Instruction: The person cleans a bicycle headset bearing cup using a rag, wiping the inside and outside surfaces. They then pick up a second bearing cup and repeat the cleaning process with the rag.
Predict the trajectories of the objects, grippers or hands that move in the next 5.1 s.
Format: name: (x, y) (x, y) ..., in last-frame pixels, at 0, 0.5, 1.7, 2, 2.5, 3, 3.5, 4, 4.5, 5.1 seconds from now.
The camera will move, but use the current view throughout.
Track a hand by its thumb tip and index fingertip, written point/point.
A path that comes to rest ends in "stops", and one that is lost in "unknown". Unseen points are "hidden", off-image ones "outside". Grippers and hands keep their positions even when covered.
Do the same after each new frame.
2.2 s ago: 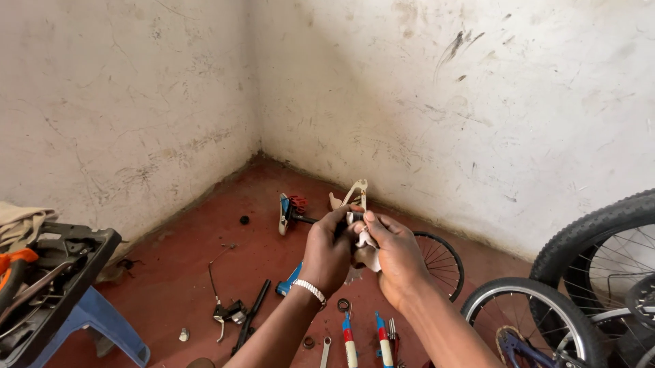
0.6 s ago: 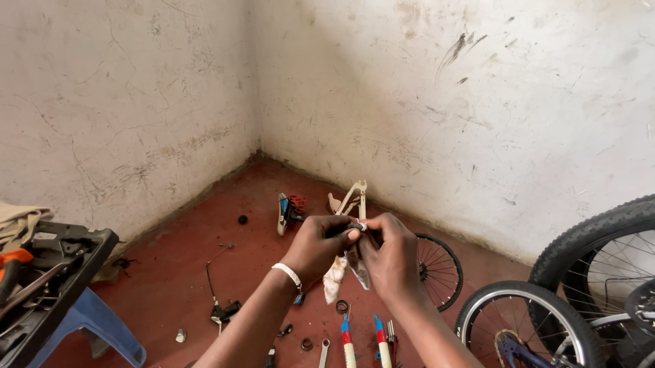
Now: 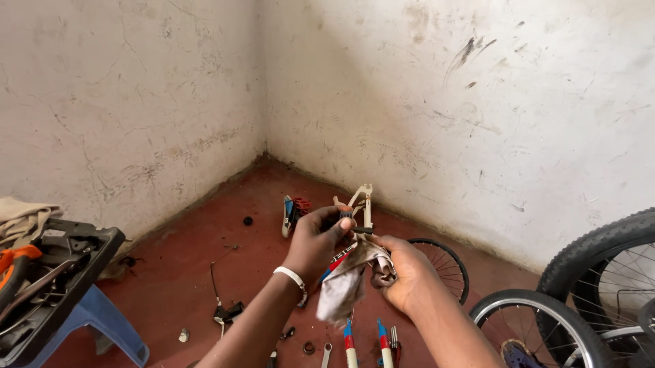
stained white rag: (348, 281) (351, 257) (363, 249) (358, 236) (353, 234) (372, 244) (374, 227) (339, 244) (356, 248) (354, 240)
bunch of black headset rings: (345, 218) (349, 240) (348, 251) (340, 247) (339, 246) (338, 244) (334, 249) (329, 252) (346, 246) (341, 252)
left hand: (349, 221)/(351, 212) (362, 224)/(363, 225) (352, 228)/(358, 235) (347, 223)/(352, 222) (354, 221)/(379, 232) (342, 218)/(347, 211) (338, 233)/(340, 214) (332, 235)/(334, 210) (348, 224)/(355, 208) (343, 223)/(354, 212)
right hand: (370, 237)/(380, 242) (361, 237)/(356, 211) (361, 215)/(357, 211) (363, 204)/(351, 207) (344, 229)/(343, 225) (397, 220)/(367, 219) (355, 226)/(377, 233) (322, 240)/(335, 232) (359, 222)/(361, 231) (329, 243)/(354, 238)

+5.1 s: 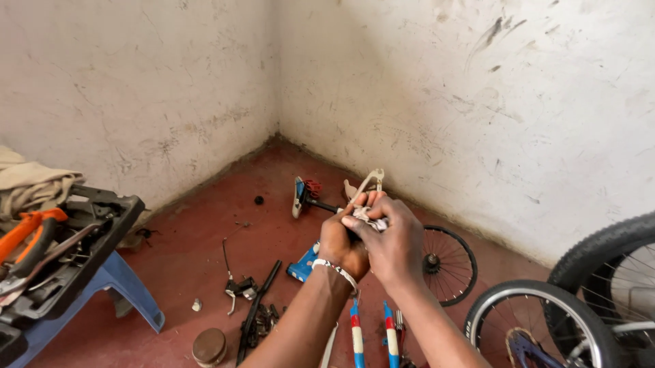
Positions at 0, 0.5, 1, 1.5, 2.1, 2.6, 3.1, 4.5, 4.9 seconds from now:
stained white rag: (368, 218) (373, 237) (390, 271) (393, 302) (370, 305) (359, 316) (364, 317) (350, 331) (311, 346)
bunch of black headset rings: (353, 232) (353, 238) (347, 261) (340, 281) (337, 282) (340, 307) stops
left hand: (356, 203)/(367, 193) (342, 215)/(360, 211) (344, 241)/(355, 243) (351, 264)/(338, 271) (344, 265)/(341, 273) (334, 307)/(335, 302) (341, 291)/(334, 291) (289, 305)/(286, 307) (294, 305)/(289, 300)
right hand: (343, 219)/(369, 216) (387, 205)/(381, 209) (398, 224)/(394, 248) (381, 263)/(392, 276) (356, 289)/(350, 274) (345, 301)/(341, 295) (348, 300)/(346, 298) (313, 333)/(311, 329) (306, 333)/(308, 329)

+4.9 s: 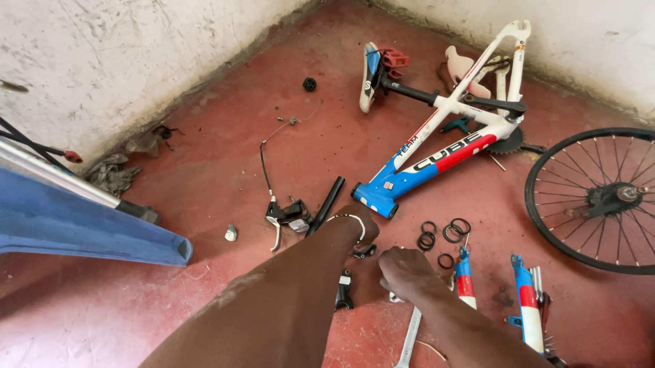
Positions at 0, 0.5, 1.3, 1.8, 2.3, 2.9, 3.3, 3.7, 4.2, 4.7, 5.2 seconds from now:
stained white rag: (396, 296) (380, 296) (424, 275) hidden hidden hidden hidden hidden hidden hidden hidden
left hand: (376, 248)/(367, 236) (372, 227)/(359, 221) (411, 136)/(410, 151) unknown
right hand: (389, 277)/(391, 272) (352, 261)/(355, 254) (423, 216)/(410, 206) unknown

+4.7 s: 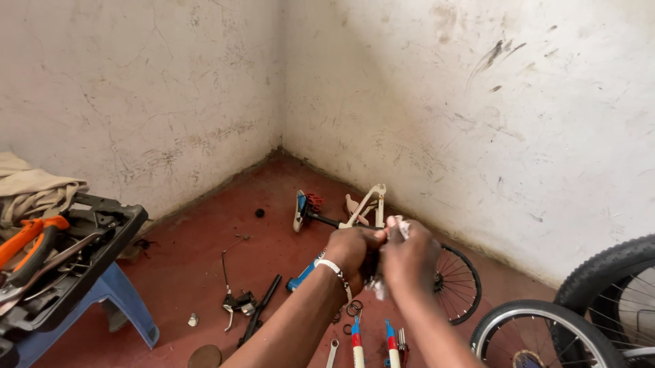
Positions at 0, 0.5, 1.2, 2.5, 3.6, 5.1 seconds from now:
stained white rag: (389, 250) (388, 259) (383, 266) (395, 259) (408, 252) (396, 214)
metal headset bearing cup: (377, 240) (377, 223) (362, 206) (386, 234) (400, 234) (392, 209)
left hand: (399, 233)/(392, 233) (384, 214)/(386, 214) (362, 200)/(371, 201) (390, 225)/(389, 235) (406, 229)/(406, 232) (389, 203)/(394, 198)
right hand: (389, 223)/(389, 236) (374, 219)/(379, 219) (388, 225)/(389, 232) (413, 219)/(396, 227) (417, 219)/(414, 226) (397, 214)/(403, 201)

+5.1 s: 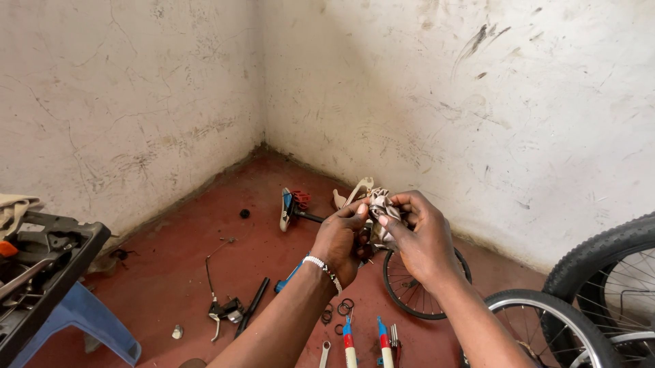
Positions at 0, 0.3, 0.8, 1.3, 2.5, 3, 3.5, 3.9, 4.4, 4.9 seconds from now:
stained white rag: (381, 217) (381, 238) (380, 255) (372, 290) (356, 301) (363, 322) (390, 309) (376, 315) (387, 321) (389, 299)
metal headset bearing cup: (376, 212) (380, 215) (389, 225) (381, 230) hidden hidden (394, 253) (386, 246) (382, 243) (384, 250)
left hand: (373, 206)/(378, 199) (374, 207)/(374, 207) (367, 214)/(363, 223) (385, 222)/(371, 219) (388, 220)/(391, 222) (389, 227)/(393, 225) (410, 241)/(400, 239) (402, 231)/(398, 226) (388, 237)/(388, 232) (392, 250)/(388, 248)
right hand: (382, 217)/(388, 202) (387, 216)/(387, 208) (400, 222)/(400, 214) (392, 220)/(384, 225) (384, 232)/(373, 240) (379, 242)/(370, 247) (404, 238)/(393, 253) (404, 236)/(403, 238) (385, 240)/(387, 241) (394, 225)/(390, 241)

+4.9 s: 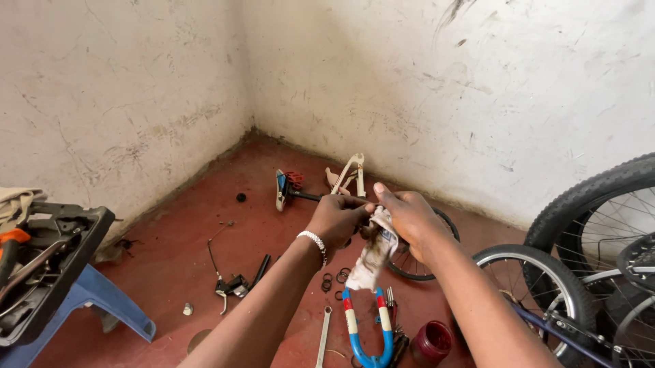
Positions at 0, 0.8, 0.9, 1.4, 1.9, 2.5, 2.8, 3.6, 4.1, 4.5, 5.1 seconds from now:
stained white rag: (374, 250) (360, 213) (363, 217) (379, 245) (357, 208) (357, 219) (342, 202) (353, 213) (347, 216) (358, 207) (357, 233)
metal headset bearing cup: (368, 210) (350, 207) (354, 206) (370, 220) (345, 208) (351, 206) (333, 198) (349, 200) (333, 200) (343, 199) (356, 191)
left hand: (375, 208)/(372, 208) (357, 204)/(353, 207) (343, 204)/(349, 208) (378, 221)/(385, 217) (370, 216)/(369, 209) (362, 204)/(360, 207) (339, 188)/(336, 194) (353, 201)/(351, 199) (340, 194)/(336, 194) (344, 191)/(347, 199) (353, 192)/(351, 190)
right hand: (374, 184)/(373, 201) (351, 199)/(358, 206) (363, 194)/(367, 200) (374, 193)/(382, 211) (348, 196)/(349, 185) (359, 185)/(357, 185) (340, 197)/(346, 187) (363, 174)/(355, 191) (336, 204)/(342, 195) (344, 199)/(347, 191) (356, 201)/(351, 208)

